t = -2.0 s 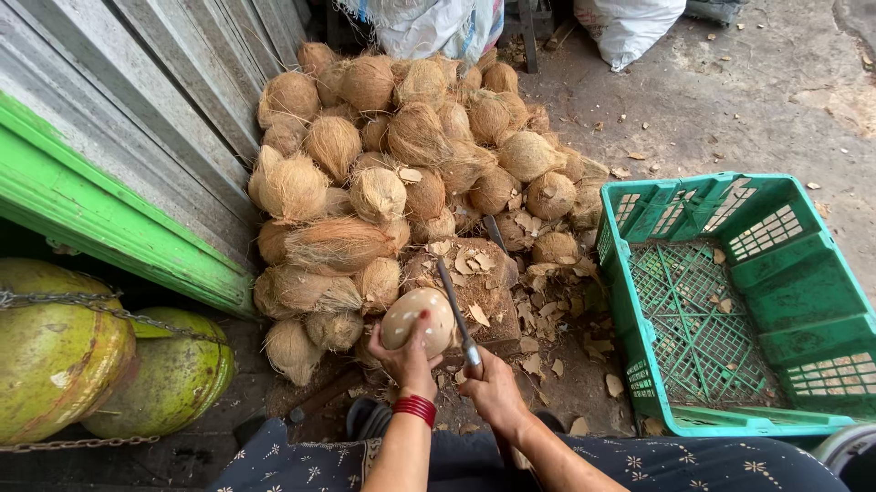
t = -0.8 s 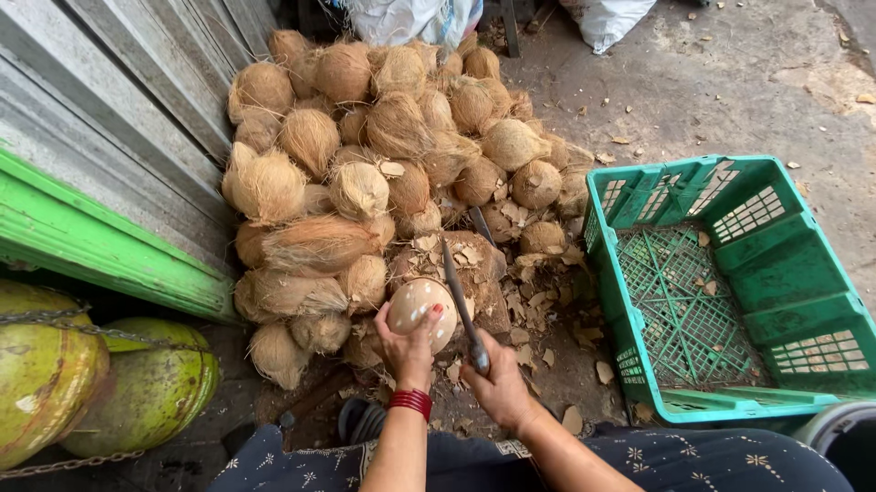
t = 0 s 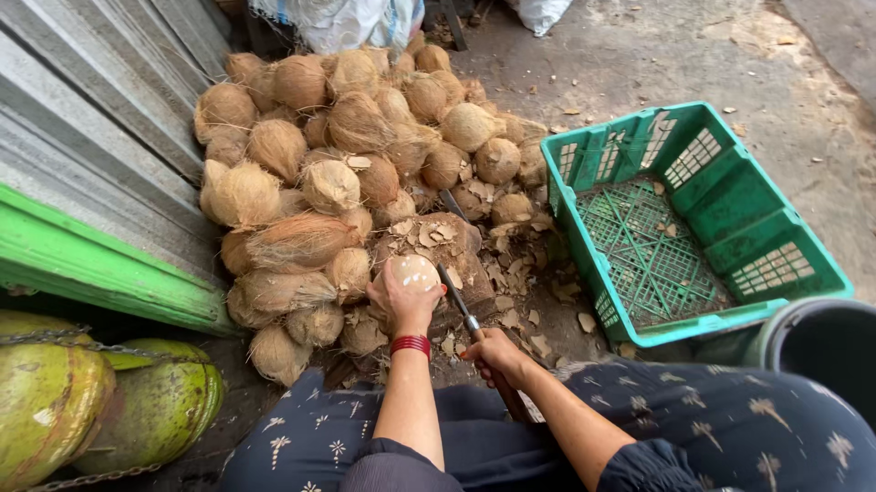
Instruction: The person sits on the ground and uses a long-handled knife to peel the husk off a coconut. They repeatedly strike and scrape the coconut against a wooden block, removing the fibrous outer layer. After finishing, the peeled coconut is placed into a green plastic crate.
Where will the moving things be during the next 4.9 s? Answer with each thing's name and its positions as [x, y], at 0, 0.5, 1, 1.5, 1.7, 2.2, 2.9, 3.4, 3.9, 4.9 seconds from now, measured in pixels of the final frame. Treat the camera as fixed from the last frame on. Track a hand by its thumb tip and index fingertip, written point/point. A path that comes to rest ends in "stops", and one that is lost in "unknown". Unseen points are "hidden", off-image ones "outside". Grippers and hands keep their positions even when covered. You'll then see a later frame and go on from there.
long-handled cleaver knife: [472, 325] [463, 320] [459, 317] [462, 319] [460, 310] [467, 323] [468, 323] [477, 322] [548, 257] [463, 316]
smooth peeled coconut with white spots: [411, 283] [404, 304] [405, 295] [417, 299] [407, 295] [409, 297] [400, 299] [421, 297] [412, 304] [404, 298]
left hand: [447, 294]/[390, 262] [424, 309]/[377, 282] [432, 306]/[385, 275] [436, 319]/[405, 272] [438, 327]/[408, 271] [435, 322]/[404, 269] [420, 326]/[386, 280] [446, 320]/[410, 276] [430, 322]/[397, 272] [434, 310]/[376, 276]
right hand: [469, 358]/[475, 356] [453, 350]/[461, 345] [453, 340]/[457, 337] [460, 339]/[462, 332] [459, 349]/[466, 343] [461, 356]/[468, 350] [465, 358]/[470, 352] [462, 356]/[471, 349] [516, 279]/[528, 280] [459, 354]/[460, 348]

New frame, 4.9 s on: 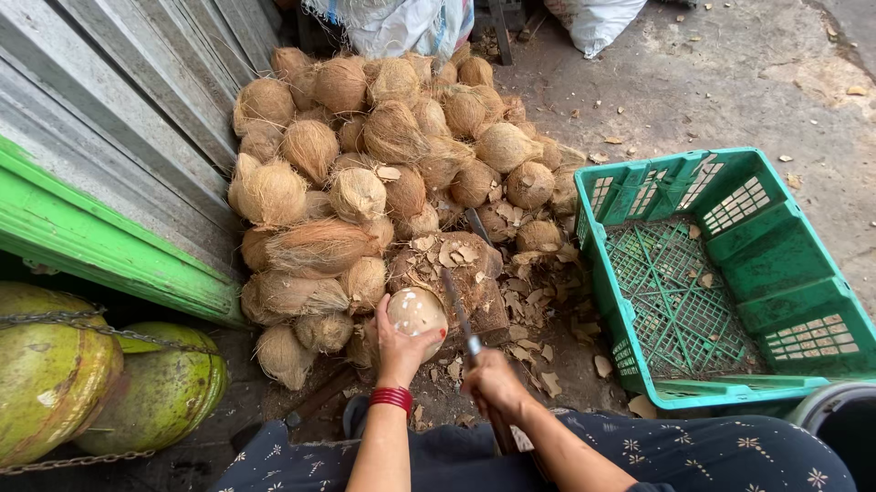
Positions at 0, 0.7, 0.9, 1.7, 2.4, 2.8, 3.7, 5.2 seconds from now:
left hand: [444, 335]/[387, 296] [434, 346]/[388, 298] [436, 353]/[406, 293] [453, 352]/[436, 290] [437, 348]/[409, 298] [448, 352]/[428, 294] [423, 338]/[382, 298] [399, 312]/[375, 314]
right hand: [467, 385]/[469, 380] [469, 378]/[477, 374] [467, 368]/[474, 361] [470, 383]/[479, 380] [474, 378]/[481, 372] [470, 378]/[474, 369] [473, 382]/[475, 377] [473, 368]/[478, 366]

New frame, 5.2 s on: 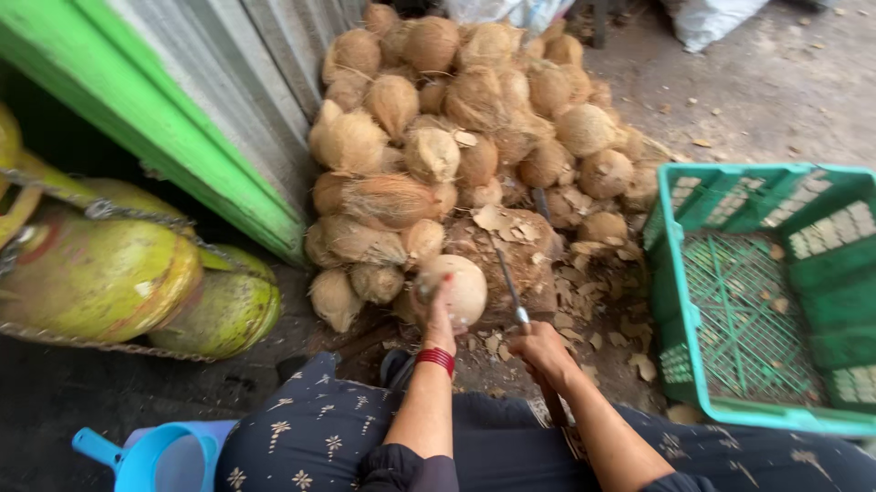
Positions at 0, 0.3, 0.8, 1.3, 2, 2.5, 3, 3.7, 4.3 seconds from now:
long-handled cleaver knife: [523, 317] [509, 303] [519, 312] [519, 312] [508, 306] [515, 312] [522, 303] [556, 320] [547, 318]
smooth peeled coconut with white spots: [450, 291] [440, 305] [590, 263] [729, 337] [694, 252] stops
coconut with pale fibrous husk: [352, 142] [352, 142] [352, 142] [352, 142] [352, 142] [366, 123] [346, 162] [492, 295] [479, 303]
left hand: [448, 280]/[421, 279] [428, 294]/[427, 293] [576, 291]/[571, 236] [433, 280]/[420, 271] [444, 275]/[441, 264] [391, 165]/[364, 120] [344, 171]/[303, 171] [508, 301]/[465, 269] [498, 331]/[470, 274]
right hand: [513, 348]/[518, 346] [517, 324]/[523, 301] [640, 257]/[610, 234] [772, 339]/[758, 329] [522, 349]/[538, 333] [532, 364]/[540, 352] [520, 355]/[526, 350] [545, 354]/[540, 346] [518, 347]/[522, 343]

